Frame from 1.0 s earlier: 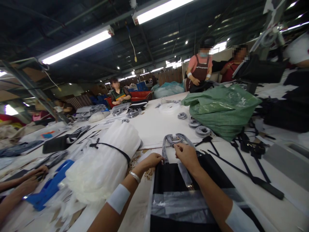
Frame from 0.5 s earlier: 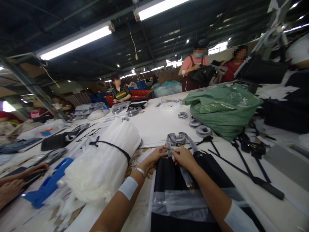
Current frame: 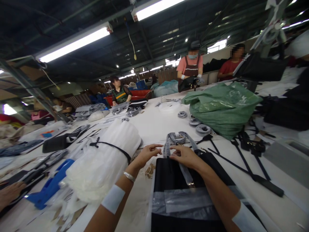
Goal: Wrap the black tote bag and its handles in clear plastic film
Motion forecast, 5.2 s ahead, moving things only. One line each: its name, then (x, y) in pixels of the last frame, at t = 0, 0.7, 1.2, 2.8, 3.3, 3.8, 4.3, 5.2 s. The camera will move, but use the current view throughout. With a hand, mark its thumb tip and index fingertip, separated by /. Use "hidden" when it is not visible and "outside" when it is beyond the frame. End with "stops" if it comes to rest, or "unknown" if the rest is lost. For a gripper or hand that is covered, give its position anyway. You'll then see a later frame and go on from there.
black tote bag with clear film band: (192, 192) (192, 191) (192, 195) (198, 207) (191, 187) (170, 129) (157, 121) (159, 128)
left hand: (162, 151)/(163, 147) (169, 153)/(168, 140) (166, 155)/(166, 138) (153, 188)/(154, 179) (157, 180)/(160, 173) (142, 128)/(144, 127) (148, 126)/(146, 126) (160, 120)/(161, 118)
right hand: (172, 156)/(168, 149) (169, 152)/(171, 148) (167, 153)/(166, 139) (230, 181)/(229, 185) unknown

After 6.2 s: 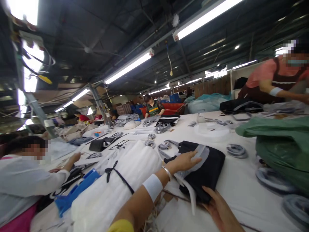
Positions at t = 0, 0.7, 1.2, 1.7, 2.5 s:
black tote bag with clear film band: (198, 168) (200, 163) (196, 146) (184, 121) (177, 141)
left hand: (202, 162)/(198, 151) (196, 197)/(195, 173) (187, 153)/(189, 143) (176, 106)/(172, 105) (165, 127)/(162, 128)
right hand: (202, 186)/(202, 181) (207, 183)/(204, 179) (213, 178)/(207, 174) (217, 179)/(209, 175) (215, 179)/(212, 176)

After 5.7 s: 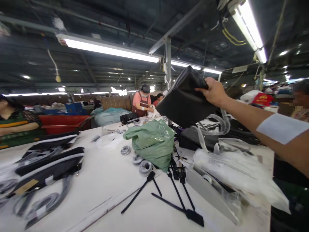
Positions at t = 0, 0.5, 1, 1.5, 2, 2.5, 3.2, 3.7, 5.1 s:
black tote bag with gold clasp: (186, 100) outside hidden outside outside outside outside outside outside
right hand: (197, 87)/(201, 85) outside/(162, 229) outside outside outside outside outside (147, 223)/(144, 220) (140, 208)/(138, 212)

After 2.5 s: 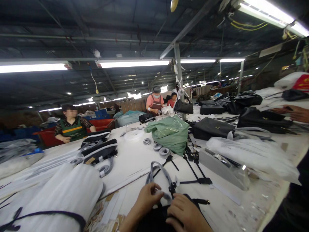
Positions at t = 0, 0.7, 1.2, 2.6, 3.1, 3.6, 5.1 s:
black tote bag with gold clasp: (159, 220) outside outside outside outside outside (174, 214)
left hand: (163, 192)/(161, 190) (162, 215)/(164, 202) (170, 195)/(170, 188) (170, 194)/(168, 197) (165, 207)/(169, 199) (162, 208)/(166, 206) outside/(119, 217)
right hand: (168, 217)/(169, 218) (164, 195)/(161, 191) (167, 167)/(166, 169) (163, 160)/(161, 166) outside outside (208, 179)/(200, 181)

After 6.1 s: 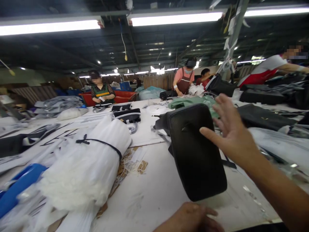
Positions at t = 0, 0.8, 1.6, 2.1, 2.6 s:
black tote bag with gold clasp: (193, 150) (183, 179) (179, 189) (184, 188) (188, 188)
left hand: (207, 208)/(218, 218) (160, 210)/(160, 185) unknown
right hand: (201, 134)/(216, 104) (226, 183)/(214, 169) (233, 199)/(221, 169) unknown

